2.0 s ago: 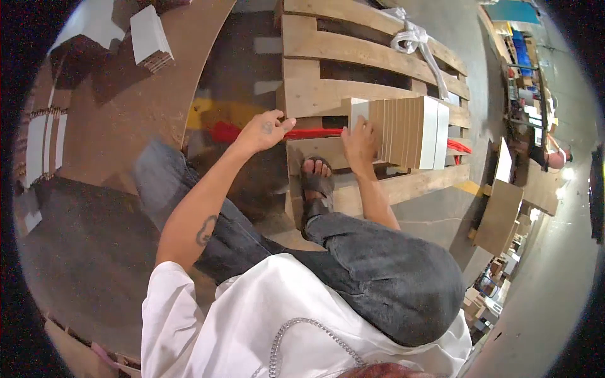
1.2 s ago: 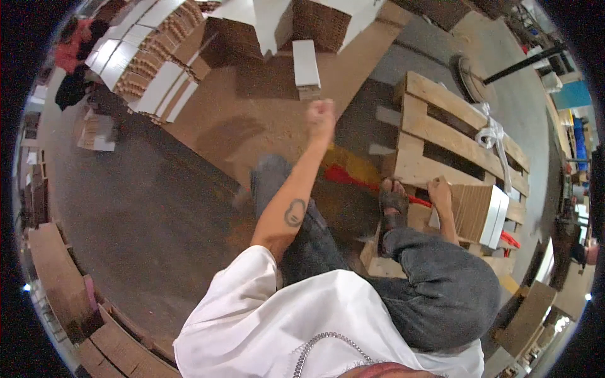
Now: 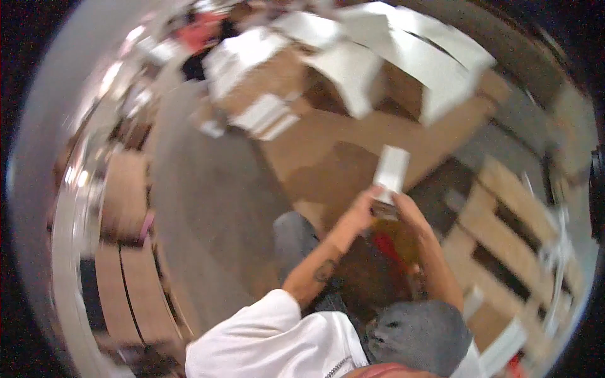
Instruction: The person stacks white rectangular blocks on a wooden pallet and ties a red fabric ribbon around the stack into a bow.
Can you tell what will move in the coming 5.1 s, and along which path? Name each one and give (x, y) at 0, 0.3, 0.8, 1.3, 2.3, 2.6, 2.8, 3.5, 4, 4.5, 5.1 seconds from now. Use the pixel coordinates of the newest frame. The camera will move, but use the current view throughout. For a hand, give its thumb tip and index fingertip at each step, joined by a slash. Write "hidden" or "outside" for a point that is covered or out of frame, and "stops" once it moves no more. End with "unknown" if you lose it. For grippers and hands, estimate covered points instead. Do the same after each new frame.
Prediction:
white block of stacked cardboard pieces: (389, 178) (394, 212) (471, 216) (488, 208) (527, 199) (523, 197) (518, 192) (357, 229) (388, 236) (497, 202) (524, 188)
left hand: (370, 188)/(379, 188) (377, 224)/(385, 221) (390, 226)/(392, 218) (397, 233)/(398, 223) (386, 244)/(388, 228) (389, 242)/(391, 227) (385, 226)/(395, 224) (342, 225)/(350, 207) (372, 213)/(390, 222) (366, 203)/(386, 202) (367, 215)/(379, 212)
right hand: (385, 194)/(376, 195) (396, 212)/(396, 206) (463, 216)/(499, 205) (477, 195)/(511, 196) (509, 195)/(544, 209) (506, 192)/(542, 208) (501, 192)/(539, 201) (368, 244)/(354, 219) (379, 242)/(402, 212) (481, 203)/(512, 193) (501, 192)/(540, 201)

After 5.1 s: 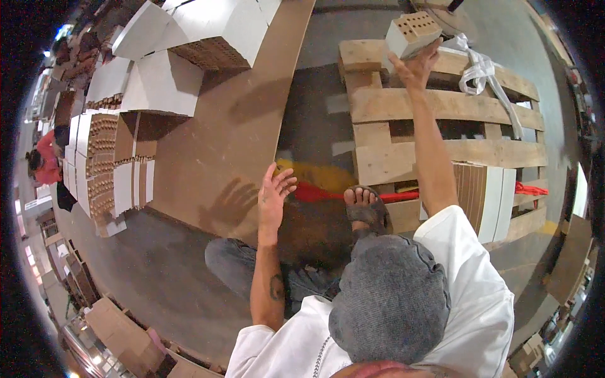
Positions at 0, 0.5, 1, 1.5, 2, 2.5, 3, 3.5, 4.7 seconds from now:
white block of stacked cardboard pieces: (411, 38) (413, 42) (391, 143) (431, 195) (444, 197) (448, 191) stops
left hand: (267, 179)/(279, 163) (265, 179)/(275, 161) (364, 149)/(357, 135) (431, 186)/(425, 179) (432, 175)/(419, 172) (362, 134)/(367, 132) (147, 112)/(166, 97) (145, 101)/(159, 99) (160, 100)/(172, 92)
right hand: (389, 57)/(440, 41) (384, 54)/(431, 37) (386, 148)/(392, 115) (431, 238)/(430, 229) (453, 245)/(443, 237) (424, 261)/(421, 263) (428, 251)/(423, 254) (412, 253)/(405, 242) (390, 239)/(382, 221)

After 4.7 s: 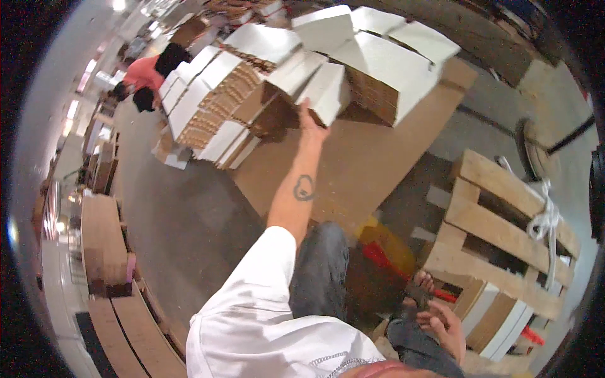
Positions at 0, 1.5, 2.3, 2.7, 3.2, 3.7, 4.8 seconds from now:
white block of stacked cardboard pieces: (323, 93) (516, 181) (508, 178) (498, 169) (348, 240) (388, 221) (516, 178)
left hand: (306, 100)/(315, 101) (339, 231)/(353, 228) (302, 234)/(327, 231) (337, 215)/(352, 216) (329, 207)/(347, 211) (387, 217)/(392, 188) (293, 201)/(315, 197)
right hand: (432, 319)/(430, 304) (501, 179)/(538, 191) (494, 177)/(530, 181) (482, 173)/(523, 172) (346, 256)/(320, 257) (413, 234)/(424, 192) (498, 179)/(536, 190)

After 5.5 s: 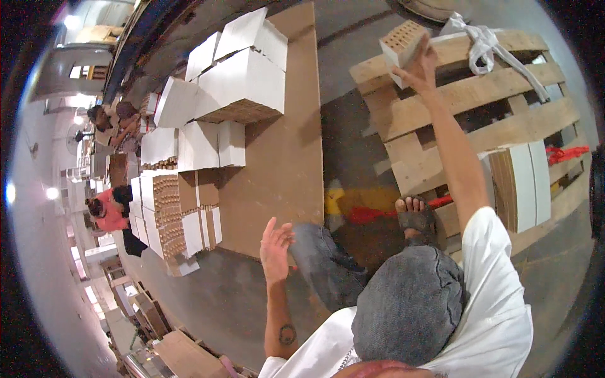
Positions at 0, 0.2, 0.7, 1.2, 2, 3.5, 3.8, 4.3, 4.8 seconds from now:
white block of stacked cardboard pieces: (404, 51) (396, 65) (416, 191) (484, 217) (501, 200) hidden (501, 196) stops
left hand: (259, 243)/(272, 220) (283, 225)/(288, 199) (384, 178)/(386, 161) (453, 191)/(455, 181) (493, 189)/(466, 171) unknown
right hand: (386, 65)/(422, 32) (392, 62)/(410, 40) (407, 175)/(392, 163) (488, 203)/(486, 180) (538, 176)/(540, 168) (531, 172)/(521, 176) (532, 173)/(523, 176) (559, 178)/(552, 175) (494, 208)/(519, 178)

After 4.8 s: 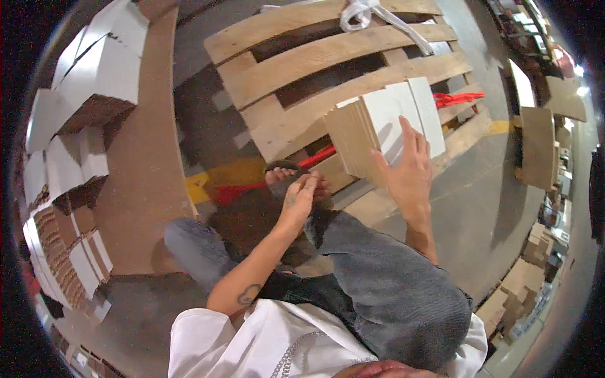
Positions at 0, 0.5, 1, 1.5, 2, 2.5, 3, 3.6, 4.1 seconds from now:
thin bundle of white cardboard pieces: hidden (253, 166) (61, 162) (107, 156) (130, 136) (93, 150) (91, 151) (90, 157) (245, 179)
left hand: (310, 171)/(322, 178) (251, 164)/(257, 157) (72, 172)/(70, 186) (147, 166)/(143, 161) (141, 153)/(123, 149) (78, 177)/(93, 172) (80, 175)/(91, 167) (94, 169)/(98, 166) (230, 203)/(228, 190)
right hand: (376, 153)/(403, 118) (288, 206)/(283, 159) (293, 209)/(288, 179) (324, 200)/(323, 188) unknown

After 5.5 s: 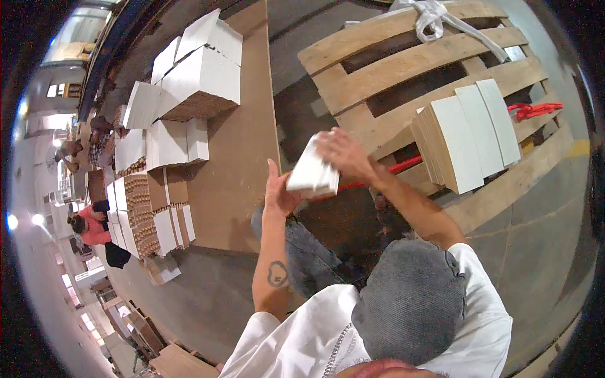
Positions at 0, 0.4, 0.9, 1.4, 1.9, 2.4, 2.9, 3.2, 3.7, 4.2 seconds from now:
thin bundle of white cardboard pieces: (315, 168) (315, 153) (335, 141) (341, 84) (343, 90) (305, 147) (255, 138) (250, 143) stops
red fabric ribbon: (406, 165) (406, 165) (406, 165) (406, 165) (406, 165) (406, 165) (406, 165) (406, 165) (399, 170) (390, 163)
left hand: (276, 161)/(306, 168) (303, 164)/(306, 157) (321, 150)/(317, 137) (298, 174)/(306, 167) (293, 178)/(301, 170) (290, 162)/(301, 161) (248, 144)/(253, 147) (275, 139)/(275, 139) (371, 175)/(363, 172) (340, 184)/(337, 185)
right hand: (325, 157)/(319, 148) (333, 149)/(330, 136) (326, 143)/(333, 123) (345, 101)/(357, 91) (337, 108)/(351, 97) (302, 144)/(309, 139) (371, 209)/(370, 195) (450, 226)/(446, 222) (525, 200)/(523, 192) (519, 105)/(527, 118)

